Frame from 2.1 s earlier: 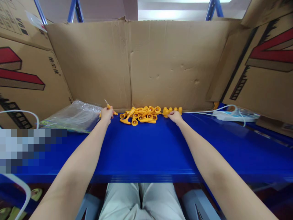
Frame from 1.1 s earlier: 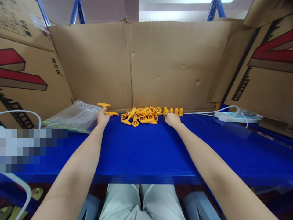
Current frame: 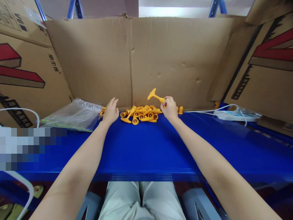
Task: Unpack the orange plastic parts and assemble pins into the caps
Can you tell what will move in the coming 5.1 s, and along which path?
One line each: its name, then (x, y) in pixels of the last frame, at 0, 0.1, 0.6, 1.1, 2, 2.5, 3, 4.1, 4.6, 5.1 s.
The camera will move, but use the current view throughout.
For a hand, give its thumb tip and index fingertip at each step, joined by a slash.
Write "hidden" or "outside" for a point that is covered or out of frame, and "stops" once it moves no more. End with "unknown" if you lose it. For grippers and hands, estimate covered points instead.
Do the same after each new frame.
orange T-handle corkscrew: (153, 95) (148, 96) (134, 105) (135, 109) (136, 110) (121, 107) hidden (106, 111) (106, 111) hidden
orange plastic cap: (162, 101) (158, 101) (144, 109) (146, 110) (145, 111) (165, 104) (176, 113) (171, 111) stops
left hand: (117, 109)/(119, 99) (126, 108)/(126, 96) (133, 109)/(134, 103) (135, 111)/(134, 105) (135, 113)/(134, 107) (120, 110)/(122, 107) unknown
right hand: (164, 104)/(161, 104) (159, 104)/(156, 104) (145, 111)/(142, 106) (145, 112)/(145, 108) (147, 113)/(146, 111) (163, 105)/(164, 104) (175, 116)/(175, 114) (171, 115)/(169, 116) (158, 115)/(154, 110) (156, 116)/(155, 111)

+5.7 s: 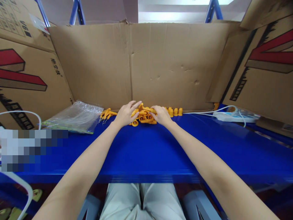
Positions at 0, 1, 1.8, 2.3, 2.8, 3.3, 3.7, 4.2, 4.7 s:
orange T-handle corkscrew: (142, 108) (138, 114) (133, 118) (125, 107) (103, 107) (105, 110) (106, 112) (107, 111) hidden
orange plastic cap: (152, 111) (150, 106) (143, 112) (176, 108) (177, 114) stops
left hand: (137, 112)/(139, 102) (142, 116)/(141, 119) (135, 116)/(135, 120) (130, 109)/(131, 107) (118, 111)/(107, 104) unknown
right hand: (149, 112)/(150, 109) (150, 108)/(147, 109) (145, 112)/(142, 112) (173, 109)/(174, 107) (178, 117)/(176, 116) (175, 119)/(174, 117) (171, 113)/(169, 114) (156, 116)/(156, 117) (160, 119)/(161, 117)

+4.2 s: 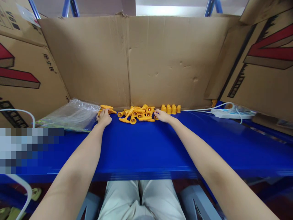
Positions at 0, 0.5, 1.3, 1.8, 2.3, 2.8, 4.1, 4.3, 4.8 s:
orange T-handle corkscrew: (151, 110) (152, 111) (144, 98) (133, 106) (134, 108) (133, 109) (107, 106) (104, 106) (105, 111)
orange plastic cap: hidden (159, 113) (155, 102) (146, 106) (147, 106) (146, 107) (183, 112) (182, 111) (179, 110)
left hand: (109, 116)/(110, 110) (112, 120)/(117, 114) (132, 109)/(133, 97) (133, 109)/(132, 104) (134, 110)/(133, 105) (133, 111)/(132, 107) (108, 111)/(111, 106) (107, 111)/(109, 107) (109, 117)/(109, 111)
right hand: (155, 113)/(154, 115) (158, 117)/(159, 114) (155, 105)/(154, 99) (147, 109)/(143, 103) (148, 106)/(145, 104) (148, 108)/(145, 105) (180, 113)/(182, 113) unknown

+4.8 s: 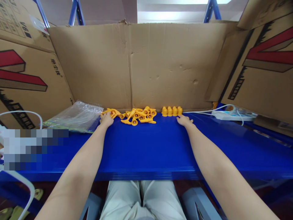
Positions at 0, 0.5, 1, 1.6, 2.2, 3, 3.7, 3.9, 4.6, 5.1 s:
orange T-handle corkscrew: hidden hidden hidden (152, 112) (155, 97) (135, 110) (137, 111) (135, 109) (106, 105) (106, 107)
orange plastic cap: hidden hidden hidden (158, 114) (161, 106) (146, 109) (147, 110) (154, 105) (166, 115) (164, 112)
left hand: (111, 118)/(111, 113) (112, 116)/(111, 112) (115, 118)/(114, 112) (114, 121)/(115, 113) (119, 110)/(120, 101) (136, 112)/(137, 109) (136, 114)/(137, 109) (135, 110)/(134, 109) (114, 109)/(111, 102) (109, 114)/(110, 108)
right hand: (177, 117)/(177, 116) (171, 109)/(170, 110) (151, 116)/(151, 115) (154, 118)/(155, 114) (157, 106)/(157, 103) (150, 109)/(144, 108) (147, 113)/(147, 110) (156, 106)/(156, 105) (166, 116)/(167, 109) (163, 118)/(162, 115)

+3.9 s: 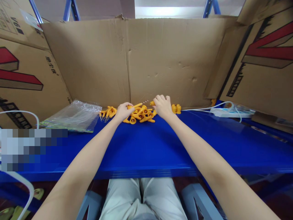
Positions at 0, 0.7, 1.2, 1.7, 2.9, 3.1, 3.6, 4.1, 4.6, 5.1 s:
orange T-handle corkscrew: (133, 107) (104, 104) (104, 106) (109, 109) hidden hidden hidden hidden hidden hidden
orange T-handle corkscrew: hidden hidden hidden hidden (141, 110) (142, 110) (149, 103) (136, 107) (135, 111) (136, 111)
orange plastic cap: (153, 103) (165, 113) stops
orange plastic cap: hidden hidden hidden hidden hidden hidden (159, 106) (146, 108) stops
left hand: (133, 108)/(132, 107) (112, 107)/(109, 101) (107, 113)/(108, 107) (112, 119)/(112, 110) (111, 121)/(115, 110) (112, 120)/(117, 111) (116, 115)/(119, 110) (137, 110)/(137, 104) (136, 113)/(136, 110) (138, 115)/(137, 113)
right hand: (154, 104)/(154, 103) (165, 114)/(165, 107) (162, 116)/(161, 113) (153, 111)/(149, 106) (145, 113)/(145, 108) (148, 111)/(147, 106) (162, 108)/(158, 107) (151, 108)/(145, 106) (147, 110)/(143, 108) (149, 109)/(145, 109)

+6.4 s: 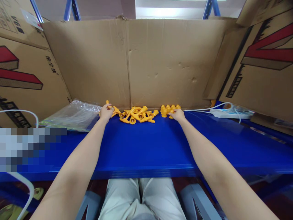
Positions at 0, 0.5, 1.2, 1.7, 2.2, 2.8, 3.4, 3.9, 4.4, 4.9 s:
orange T-handle corkscrew: (108, 105) (101, 104) (105, 110) hidden hidden hidden hidden hidden hidden hidden
orange corkscrew with cap: hidden hidden (148, 113) (150, 113) (151, 110) (142, 105) (140, 112) (139, 112) (139, 111) (138, 109)
left hand: (113, 109)/(112, 104) (108, 111)/(108, 103) (111, 117)/(111, 108) (110, 116)/(111, 109) (111, 117)/(112, 111) (133, 111)/(133, 98) (136, 115)/(135, 112) (134, 116)/(135, 111) (133, 114)/(135, 110) (133, 112)/(135, 108)
right hand: (168, 114)/(170, 114) (171, 114)/(171, 112) (148, 116)/(147, 115) (153, 117)/(153, 115) (155, 114)/(153, 111) (150, 110)/(144, 102) (148, 110)/(144, 111) (145, 115)/(143, 113) (143, 115)/(143, 112) (145, 113)/(143, 112)

